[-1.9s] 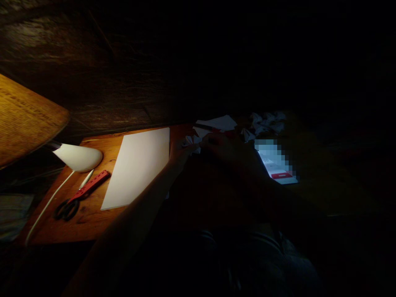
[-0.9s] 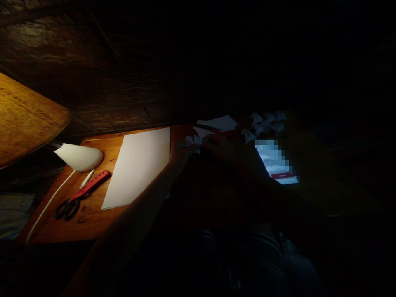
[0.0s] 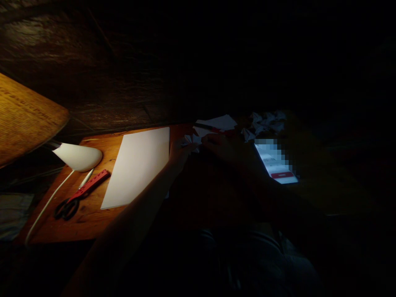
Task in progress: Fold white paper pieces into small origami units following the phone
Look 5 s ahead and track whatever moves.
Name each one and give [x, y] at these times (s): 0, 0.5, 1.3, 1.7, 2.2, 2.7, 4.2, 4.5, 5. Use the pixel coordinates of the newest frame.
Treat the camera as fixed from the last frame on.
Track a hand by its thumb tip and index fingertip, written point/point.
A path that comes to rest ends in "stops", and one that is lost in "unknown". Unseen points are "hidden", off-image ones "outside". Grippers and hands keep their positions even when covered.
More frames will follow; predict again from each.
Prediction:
small folded white paper piece: [192, 143] [192, 142] [193, 143] [194, 145] [196, 144] [197, 146] [200, 132] [200, 132] [198, 137]
left hand: [197, 144]/[194, 146] [197, 144]/[194, 145] [199, 145]/[195, 148] [200, 144]/[192, 150] [202, 144]/[194, 150] [197, 141]/[194, 143] [196, 137]/[193, 138] [194, 137]/[192, 137] [187, 131]/[188, 135]
right hand: [202, 142]/[205, 147] [201, 144]/[203, 147] [199, 144]/[205, 148] [197, 144]/[206, 147] [199, 144]/[208, 147] [201, 141]/[206, 145] [204, 135]/[204, 136] [205, 135]/[203, 135] [206, 138]/[201, 137]

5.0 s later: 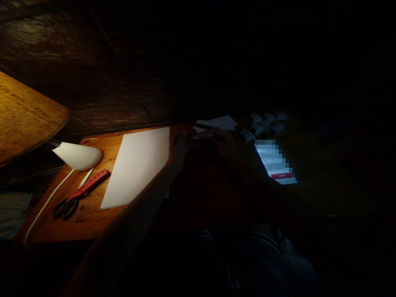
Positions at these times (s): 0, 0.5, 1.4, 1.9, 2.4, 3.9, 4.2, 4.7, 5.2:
small folded white paper piece: [198, 137] [197, 140] [200, 145] [198, 142] [198, 144] [198, 153] stops
left hand: [188, 131]/[188, 135] [193, 142]/[188, 134] [200, 141]/[197, 142] [198, 140]/[195, 138] [199, 141]/[196, 142] [201, 155]/[205, 154] [200, 155]/[202, 156] [197, 156]/[199, 158] [195, 154]/[197, 158]
right hand: [206, 138]/[201, 137] [205, 134]/[201, 134] [200, 142]/[202, 141] [197, 149]/[201, 149] [197, 149]/[197, 149] [207, 148]/[203, 146] [209, 150]/[203, 151] [204, 158]/[201, 155] [204, 153]/[201, 154]

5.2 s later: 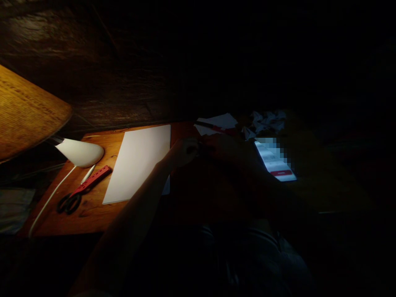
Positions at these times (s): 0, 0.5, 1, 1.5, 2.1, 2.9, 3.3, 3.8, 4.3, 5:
left hand: [195, 152]/[197, 155] [199, 152]/[199, 153] [200, 152]/[200, 153] [199, 152]/[200, 152] [197, 152]/[200, 152] [200, 152]/[201, 152] [198, 151]/[199, 152] [197, 152]/[200, 148] [198, 150]/[200, 150] [198, 152]/[199, 153]

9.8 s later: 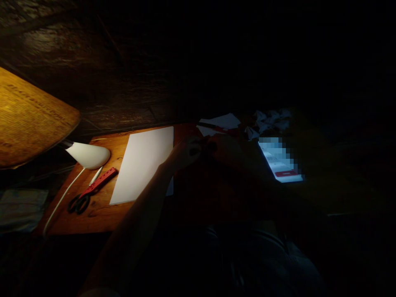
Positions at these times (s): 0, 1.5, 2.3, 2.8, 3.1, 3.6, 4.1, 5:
left hand: [198, 154]/[201, 154] [199, 154]/[203, 149] [199, 154]/[204, 150] [200, 154]/[202, 150] stops

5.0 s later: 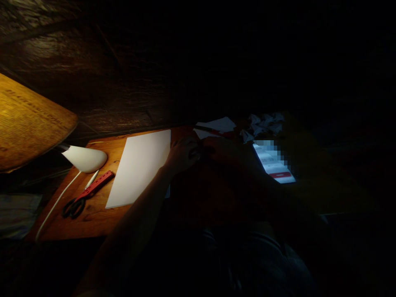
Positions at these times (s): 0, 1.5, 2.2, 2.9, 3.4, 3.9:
left hand: [197, 155]/[199, 150] [197, 155]/[200, 153] [197, 156]/[199, 157] stops

